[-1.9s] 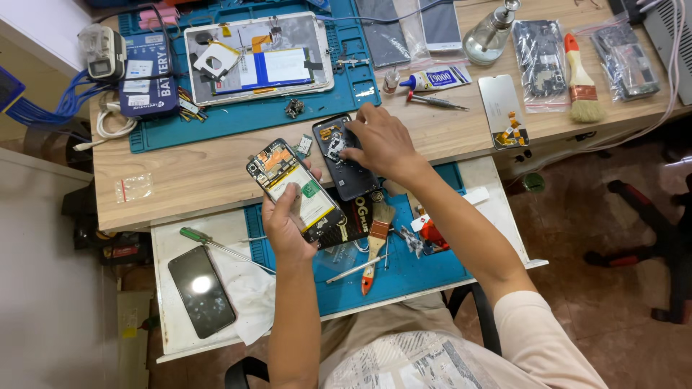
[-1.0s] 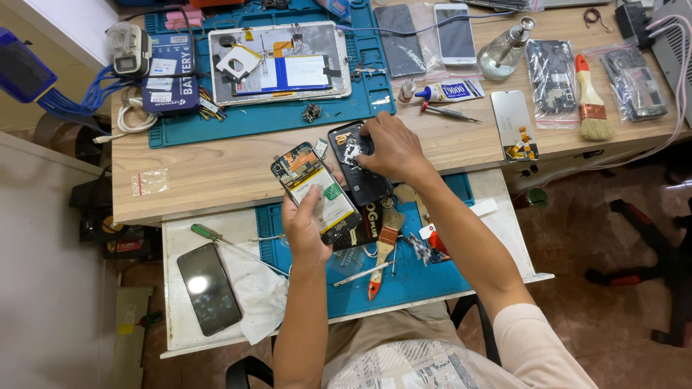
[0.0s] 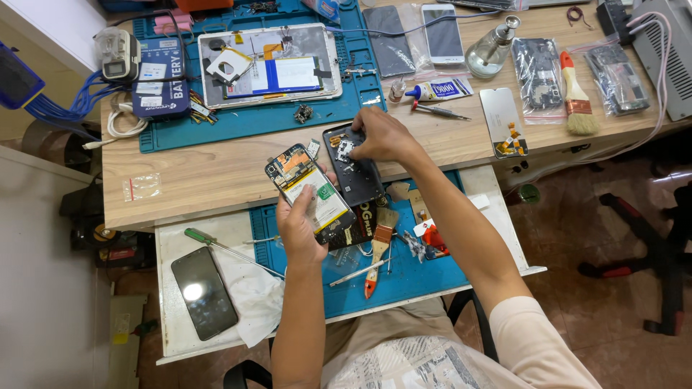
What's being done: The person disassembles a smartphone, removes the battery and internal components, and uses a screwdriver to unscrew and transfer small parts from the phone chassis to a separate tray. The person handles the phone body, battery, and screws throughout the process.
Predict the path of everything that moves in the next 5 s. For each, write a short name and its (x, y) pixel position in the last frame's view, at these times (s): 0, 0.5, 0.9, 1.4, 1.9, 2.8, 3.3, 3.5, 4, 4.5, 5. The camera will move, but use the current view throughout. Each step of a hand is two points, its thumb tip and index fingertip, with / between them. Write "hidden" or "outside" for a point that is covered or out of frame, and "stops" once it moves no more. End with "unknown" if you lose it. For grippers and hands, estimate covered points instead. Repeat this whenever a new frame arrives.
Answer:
opened smartphone body with exposed battery: (310, 193) (313, 196) (317, 194) (322, 193) (321, 193) (342, 200) (365, 215) (370, 219) (372, 222) (368, 216) (367, 215)
small black motherboard cover with metal shield: (348, 149) (349, 144) (361, 144) (362, 141) (366, 145) (376, 164) (374, 181) (375, 187) (372, 191) (368, 184) (365, 182)
left hand: (312, 187)/(306, 171) (316, 188)/(311, 172) (318, 189)/(314, 172) (322, 188)/(318, 170) (322, 189)/(318, 171) (334, 196)/(330, 176) (337, 190)/(360, 179) (340, 193)/(364, 186) (349, 195)/(366, 189) (346, 190)/(362, 185) (342, 190)/(350, 180)
right hand: (354, 158)/(355, 130) (352, 152)/(357, 120) (367, 142)/(369, 128) (367, 136)/(364, 125) (369, 135)/(367, 119) (385, 163)/(388, 151) (396, 180)/(396, 177) (397, 182)/(390, 186) (392, 183)/(378, 192) (392, 180)/(376, 175) (378, 198)/(379, 165)

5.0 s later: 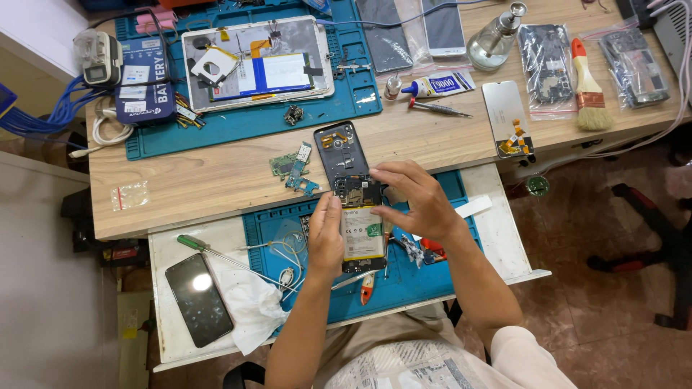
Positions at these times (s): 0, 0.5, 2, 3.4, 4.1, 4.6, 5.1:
opened smartphone body with exposed battery: (361, 224) (363, 224) (357, 224) (361, 231) (364, 231) (370, 235) (376, 235)
small black motherboard cover with metal shield: (357, 191) (360, 191) (350, 190) (354, 199) (359, 200) (367, 204) (372, 198)
left hand: (335, 199)/(343, 186) (338, 200)/(349, 189) (330, 200)/(344, 188) (335, 199)/(351, 199) (338, 202)/(354, 211) (346, 204)/(366, 211) (353, 209)/(367, 199)
right hand: (372, 207)/(371, 174) (373, 202)/(374, 171) (369, 199)/(367, 171) (372, 212)/(369, 178) (380, 190)/(377, 196) (381, 196)/(377, 195) (378, 197)/(377, 193)

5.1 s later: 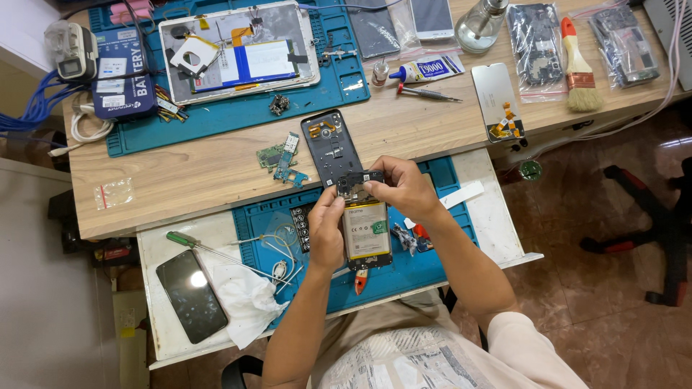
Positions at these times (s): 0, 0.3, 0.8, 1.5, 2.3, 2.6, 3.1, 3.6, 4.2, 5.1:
small black motherboard cover with metal shield: (360, 186) (359, 189) (354, 185) (352, 179) (354, 184) (363, 190) (371, 195) (372, 194) (363, 184) (357, 183)
left hand: (341, 197)/(355, 187) (350, 202)/(356, 191) (346, 197)/(351, 183) (345, 192)/(346, 178) (350, 196)/(350, 182) (356, 201)/(358, 187) (367, 206)/(370, 190) (350, 199)/(365, 189) (342, 195)/(355, 184) (341, 193)/(350, 183)
right hand: (366, 185)/(365, 180) (364, 187)/(361, 180) (372, 185)/(365, 159) (371, 183)/(365, 160) (367, 188)/(365, 161) (360, 189)/(357, 176) (365, 186)/(367, 185) (365, 185)/(369, 186) (357, 192)/(355, 163) (367, 182)/(358, 162)

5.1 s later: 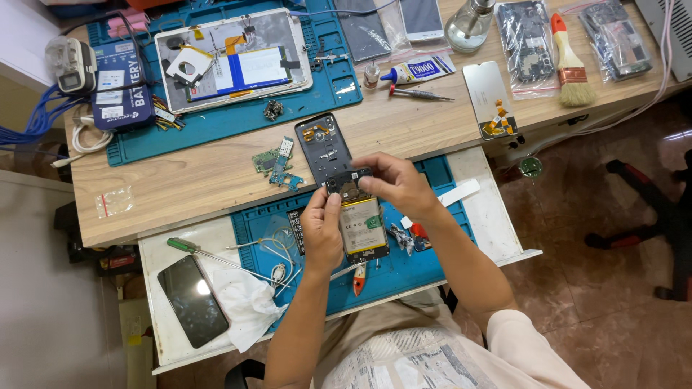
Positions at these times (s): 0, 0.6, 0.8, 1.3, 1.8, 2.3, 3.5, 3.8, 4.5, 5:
small black motherboard cover with metal shield: (350, 185) (352, 187) (350, 187) (346, 184) (351, 187) (355, 189) (363, 192) (364, 193) (365, 192) (359, 190)
left hand: (335, 195)/(344, 185) (335, 196)/(346, 188) (334, 196)/(345, 187) (332, 192)/(341, 184) (337, 196)/(349, 191) (342, 198)/(353, 190) (348, 199)/(359, 192) (348, 199)/(358, 193) (349, 201)/(363, 194) (342, 200)/(355, 194)
right hand: (360, 183)/(351, 164) (367, 172)/(367, 177) (367, 171)/(363, 175) (365, 187)/(357, 173) (367, 179)/(359, 170) (371, 179)/(364, 175) (363, 187)/(363, 182) (362, 187)/(360, 185) (363, 188)/(359, 184) (361, 191)/(356, 176)

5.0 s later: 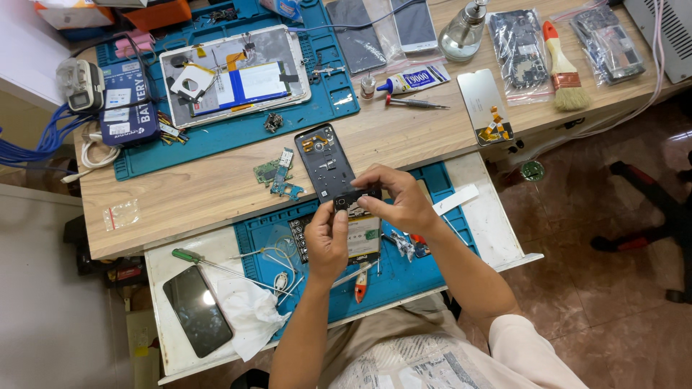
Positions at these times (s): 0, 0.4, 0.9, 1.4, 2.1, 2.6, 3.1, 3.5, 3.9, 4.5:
small black motherboard cover with metal shield: (357, 200) (359, 202) (359, 202) (361, 202) (356, 207) (350, 209) (358, 213) (343, 209) (346, 211) (347, 215)
left hand: (341, 210)/(354, 203) (343, 212)/(355, 206) (343, 214)/(354, 206) (344, 215)/(355, 207) (346, 207)/(354, 212) (342, 206)/(347, 213) (349, 211)/(353, 217) (335, 207)/(342, 212) stops
right hand: (359, 201)/(354, 186) (359, 195)/(358, 193) (361, 195)/(360, 199) (360, 199)/(359, 192) (354, 203)/(355, 202) (359, 203)/(353, 195) (367, 202)/(365, 201) (357, 214)/(343, 204) (356, 218)/(342, 202) (354, 227)/(340, 207)

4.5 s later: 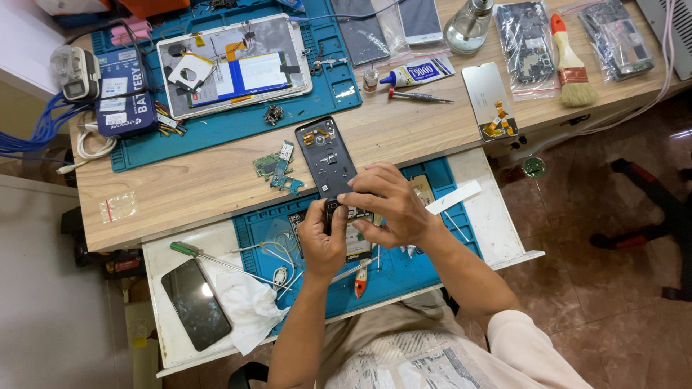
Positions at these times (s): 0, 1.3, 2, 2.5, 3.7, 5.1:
small black motherboard cover with metal shield: (347, 209) (352, 212) (340, 214) (346, 216) (338, 208) (331, 194)
left hand: (339, 203)/(344, 210) (341, 210)/(346, 212) (330, 212)/(335, 214) (341, 217)/(343, 218) (327, 211)/(332, 213) (327, 197)/(327, 201)
right hand: (353, 221)/(339, 200) (386, 210)/(363, 186) (355, 221)/(346, 206) (375, 228)/(356, 202) (361, 211)/(363, 164) (355, 194)/(353, 198)

